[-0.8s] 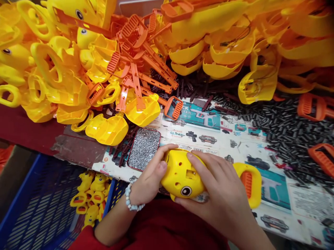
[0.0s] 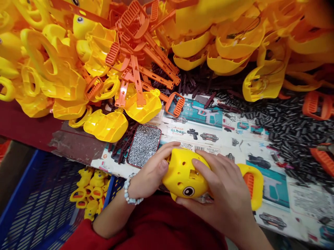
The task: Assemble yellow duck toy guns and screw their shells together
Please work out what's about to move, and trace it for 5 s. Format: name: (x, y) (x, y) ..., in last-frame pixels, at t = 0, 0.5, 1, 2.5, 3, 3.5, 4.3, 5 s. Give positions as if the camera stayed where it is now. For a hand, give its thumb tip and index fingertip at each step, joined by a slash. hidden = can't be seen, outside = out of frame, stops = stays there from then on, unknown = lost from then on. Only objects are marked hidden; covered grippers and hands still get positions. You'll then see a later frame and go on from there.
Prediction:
yellow duck toy gun: (197, 178) (196, 178) (197, 181) (196, 183) (206, 181) (217, 178) (201, 176) (215, 177)
left hand: (167, 161)/(186, 151) (165, 160)/(179, 148) (168, 161)/(178, 149) (182, 183)/(179, 148) unknown
right hand: (181, 187)/(193, 163) (182, 187)/(190, 162) (183, 189)/(190, 163) (180, 195)/(184, 171) unknown

